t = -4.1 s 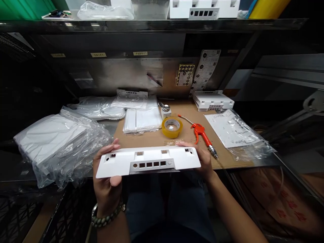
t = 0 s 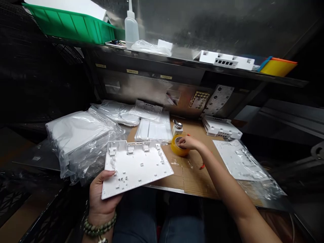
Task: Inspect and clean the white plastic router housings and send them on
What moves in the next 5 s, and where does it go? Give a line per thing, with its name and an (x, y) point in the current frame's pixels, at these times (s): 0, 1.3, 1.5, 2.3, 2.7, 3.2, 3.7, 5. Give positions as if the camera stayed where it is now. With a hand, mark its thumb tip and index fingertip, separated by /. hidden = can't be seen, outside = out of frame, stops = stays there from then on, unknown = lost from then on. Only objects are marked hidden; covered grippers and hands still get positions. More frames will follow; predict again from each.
white router housing: (136, 167) (147, 156) (145, 154) (149, 154) (138, 159) (140, 163) (139, 166) (166, 184)
small white wipe: hidden (171, 129) (136, 181) (140, 187) (184, 160) (182, 163) (189, 157) (158, 148)
left hand: (114, 170)/(119, 150) (129, 154)/(137, 142) (133, 155)/(142, 142) (136, 158)/(138, 141) (109, 164)/(114, 144) (109, 168)/(121, 144) (107, 174)/(116, 146) (163, 181)/(158, 151)
right hand: (179, 146)/(179, 147) (171, 128)/(170, 126) (140, 183)/(138, 179) (142, 187)/(140, 187) (188, 161)/(187, 159) (185, 165)/(183, 163) (190, 159)/(188, 159) (162, 149)/(159, 148)

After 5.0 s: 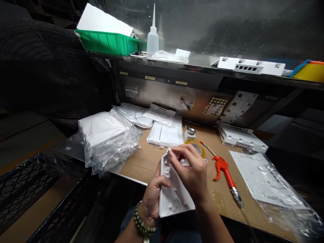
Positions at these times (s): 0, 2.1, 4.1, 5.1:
white router housing: (175, 189) (78, 236) (121, 224) (231, 185)
red air blow gun: (223, 168) outside (219, 164) hidden
left hand: (172, 185)/(169, 154) outside/(64, 242) (97, 212)/(103, 203) (167, 139)/(164, 133)
right hand: (173, 153)/(171, 152) outside (216, 155)/(221, 157) (270, 208)/(252, 194)

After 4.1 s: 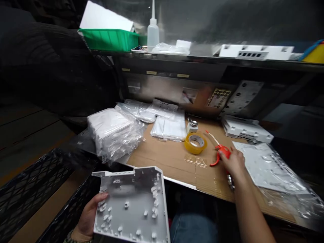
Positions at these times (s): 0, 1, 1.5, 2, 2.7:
white router housing: (132, 205) (234, 172) (226, 175) (223, 176) (174, 170)
red air blow gun: (223, 153) hidden hidden hidden (232, 156)
clear plastic bag: hidden (173, 128) (173, 128) (170, 128) (180, 131)
left hand: (110, 194)/(115, 188) (170, 131)/(168, 126) (171, 129)/(169, 127) (168, 126)/(167, 126) (185, 145)/(178, 138)
right hand: (219, 145)/(224, 147) (272, 191)/(255, 180) (259, 189)/(243, 181) (255, 190)/(241, 183) (208, 157)/(196, 157)

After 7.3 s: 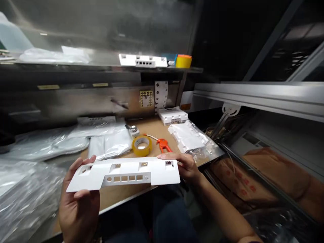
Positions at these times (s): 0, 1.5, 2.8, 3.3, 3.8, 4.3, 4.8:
white router housing: (124, 173) (113, 197) (89, 207) (88, 207) (88, 207) (87, 206) (93, 198)
small white wipe: hidden hidden (132, 128) (120, 163) (113, 177) (99, 199) (107, 191)
right hand: (170, 163)/(162, 157) (149, 170)/(142, 164) (133, 127)/(133, 128) (122, 166)/(120, 163) (119, 176)/(116, 173) (107, 196)/(102, 194) (110, 194)/(105, 192)

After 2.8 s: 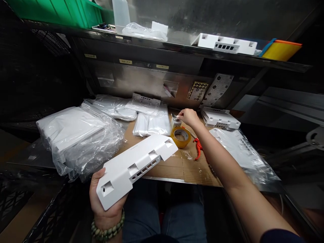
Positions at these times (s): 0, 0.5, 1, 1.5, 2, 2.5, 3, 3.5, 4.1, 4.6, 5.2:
white router housing: (136, 169) (137, 169) (138, 169) (139, 169) (144, 165) (154, 162) (157, 160) (158, 165) (167, 166) (173, 163) (164, 159)
small white wipe: (178, 117) (174, 147) (167, 157) (156, 170) (160, 166) (220, 158) (200, 155) (200, 154) (208, 150) (208, 153) (185, 155)
right hand: (179, 117)/(179, 117) (175, 151)/(174, 147) (172, 158)/(170, 155) (160, 171)/(159, 167) (161, 170)/(159, 167) (222, 160)/(221, 161) (203, 153)/(198, 152) (201, 155)/(198, 153) (214, 150)/(207, 150) (211, 152)/(205, 156) (186, 159)/(184, 155)

